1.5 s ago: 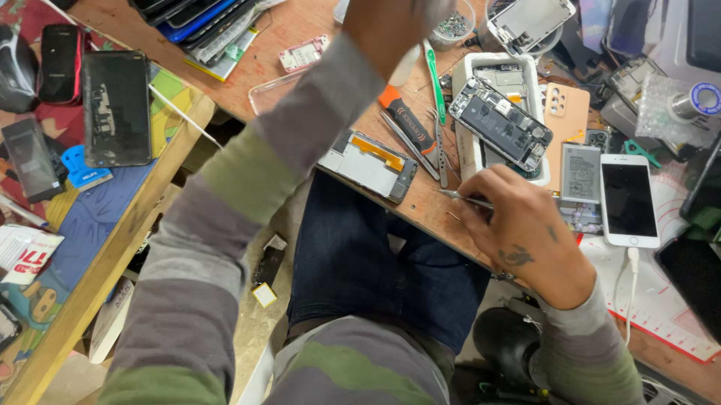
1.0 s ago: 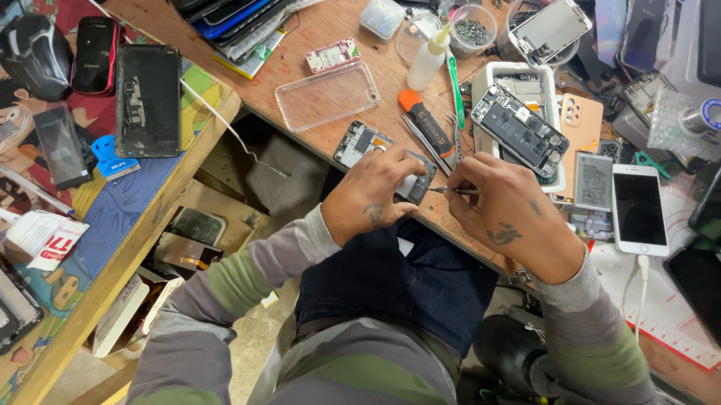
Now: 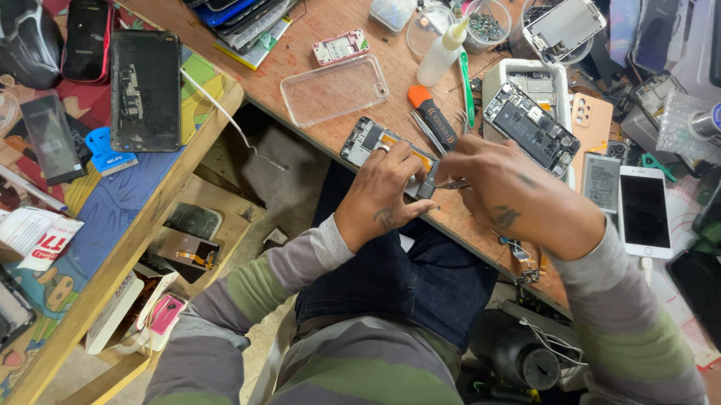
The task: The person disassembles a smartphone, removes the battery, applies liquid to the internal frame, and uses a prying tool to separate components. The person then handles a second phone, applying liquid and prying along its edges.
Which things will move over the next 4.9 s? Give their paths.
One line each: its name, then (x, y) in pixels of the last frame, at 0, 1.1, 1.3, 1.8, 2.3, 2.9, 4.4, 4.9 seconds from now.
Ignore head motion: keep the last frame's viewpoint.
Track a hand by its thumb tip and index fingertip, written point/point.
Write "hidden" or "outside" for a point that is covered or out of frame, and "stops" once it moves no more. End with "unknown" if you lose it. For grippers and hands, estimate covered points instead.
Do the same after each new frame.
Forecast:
slim metal screwdriver with red cap: (463, 185) (471, 182) (473, 182) (493, 190) (499, 201) (489, 199) (477, 196) (476, 195)
left hand: (432, 209)/(417, 178) (430, 208)/(421, 179) (431, 208)/(418, 181) (441, 200)/(431, 187) (438, 191)/(430, 186) (414, 191)/(431, 181) (420, 186)/(430, 179) (418, 187)/(430, 179)
right hand: (460, 191)/(443, 184) (473, 186)/(452, 160) (458, 181)/(467, 176) (482, 203)/(479, 189) (484, 218)/(487, 201) (471, 209)/(474, 196) (468, 207)/(464, 197) (466, 205)/(462, 194)

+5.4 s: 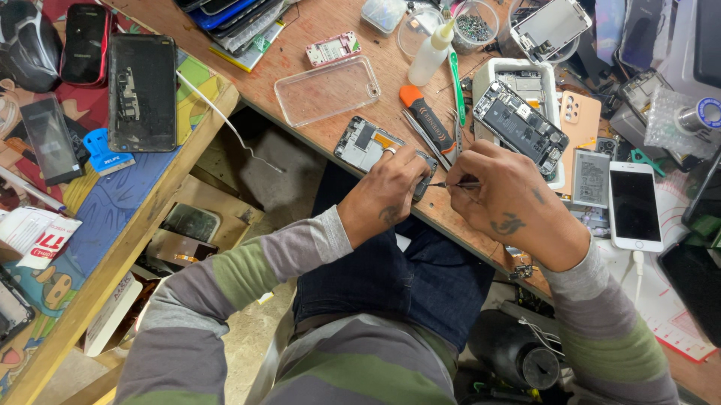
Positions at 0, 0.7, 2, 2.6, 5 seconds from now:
slim metal screwdriver with red cap: (466, 185) (465, 185) (481, 203) (471, 222) (470, 208)
left hand: (414, 181)/(424, 175) (409, 184)/(422, 174) (419, 197)/(420, 187) (423, 180)/(421, 176) unknown
right hand: (455, 195)/(455, 185) (462, 195)/(449, 168) (469, 209)/(472, 200) (458, 218)/(470, 213) (460, 203)/(472, 202)

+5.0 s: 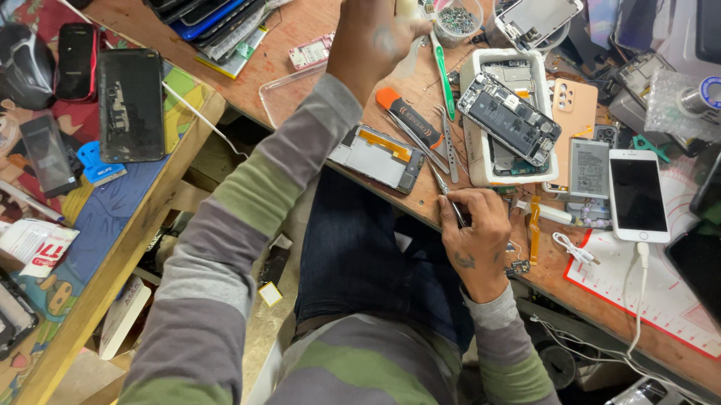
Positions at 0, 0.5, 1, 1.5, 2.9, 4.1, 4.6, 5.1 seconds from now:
slim metal screwdriver with red cap: (452, 202) (436, 201) hidden hidden (402, 221) stops
small black phone speaker module: (411, 172) (411, 172) (411, 172) (398, 190) (398, 195) (395, 194) (431, 216) (434, 189)
right hand: (442, 197)/(453, 196) (436, 196)/(446, 188) (421, 201)/(414, 176) (422, 194)/(405, 173) (416, 202)/(412, 180) (413, 203)/(419, 180) (434, 226)/(459, 222) (444, 204)/(457, 205)

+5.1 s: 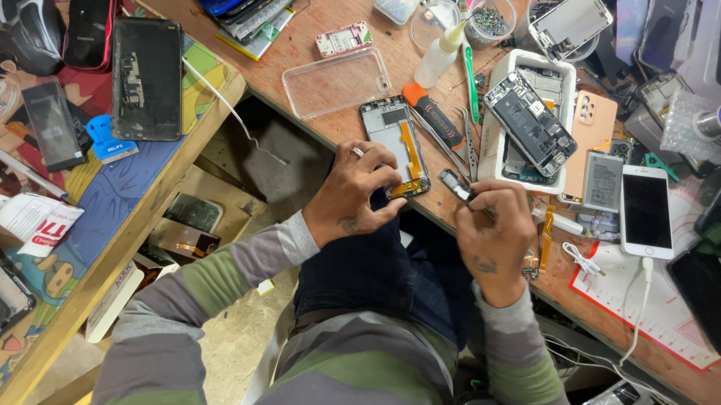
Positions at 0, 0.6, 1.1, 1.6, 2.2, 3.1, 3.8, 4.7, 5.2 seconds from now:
small black phone speaker module: (456, 186) (415, 194) (340, 139) (345, 136) (344, 130) stops
left hand: (400, 207)/(393, 187) (403, 194)/(403, 168) (342, 154)/(327, 147) (352, 151)/(335, 148) (386, 183)/(372, 177) (387, 185)/(378, 158) (385, 185)/(378, 159) (393, 191)/(380, 171) (391, 191)/(382, 172)
right hand: (464, 201)/(479, 203) (415, 205)/(436, 209) (394, 205)/(403, 189) (404, 203)/(416, 189) (411, 202)/(432, 178) (414, 192)/(419, 184) (432, 178)/(433, 165) (398, 210)/(403, 194) (399, 212)/(403, 198)

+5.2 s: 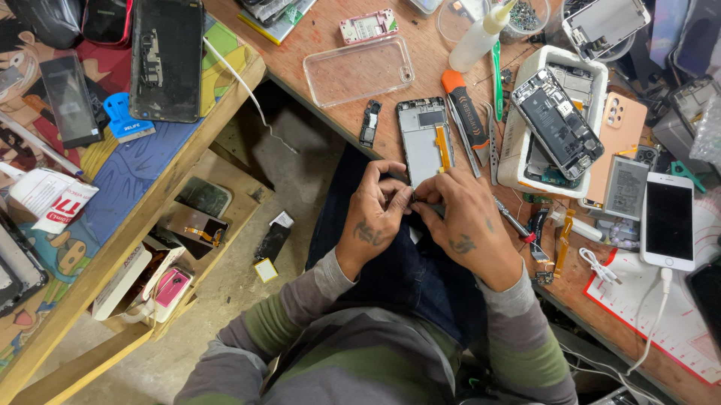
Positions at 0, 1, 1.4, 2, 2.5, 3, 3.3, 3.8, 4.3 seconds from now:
left hand: (411, 188)/(403, 168) (412, 186)/(402, 167) (426, 188)/(405, 169) (417, 187)/(408, 181) (410, 187)/(407, 185) stops
right hand: (418, 211)/(424, 196) (422, 207)/(432, 197) (445, 199)/(455, 181) (445, 197)/(454, 172) (459, 179)/(458, 162) (422, 199)/(425, 184) (417, 198)/(422, 184) (413, 197)/(416, 184) (421, 193)/(431, 179)

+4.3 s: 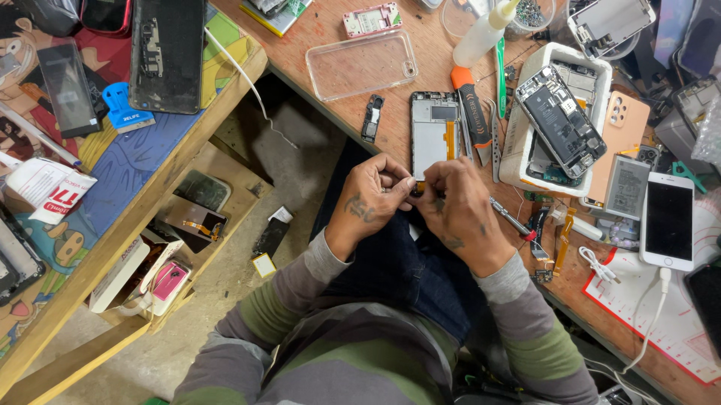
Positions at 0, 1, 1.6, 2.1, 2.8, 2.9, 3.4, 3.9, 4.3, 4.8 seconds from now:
translucent squeeze bottle with yellow needle cap: (481, 37) (481, 36) (542, 196) (530, 231) (529, 222) (530, 222) (528, 219) (511, 222) (496, 220) (491, 212)
left hand: (413, 178)/(408, 179) (413, 179)/(411, 180) (432, 172)/(436, 163) (426, 168)/(454, 152) (429, 168)/(451, 138) (428, 168)/(450, 141) (419, 164)/(448, 137) (415, 152)/(440, 133) stops
right hand: (424, 188)/(435, 174) (465, 49)/outside (523, 199)/(567, 162) (508, 236)/(527, 204) (507, 226)/(519, 192) (508, 226)/(520, 192) (507, 223)/(520, 190) (491, 230)/(500, 197) (478, 228)/(486, 193) (473, 219)/(481, 186)

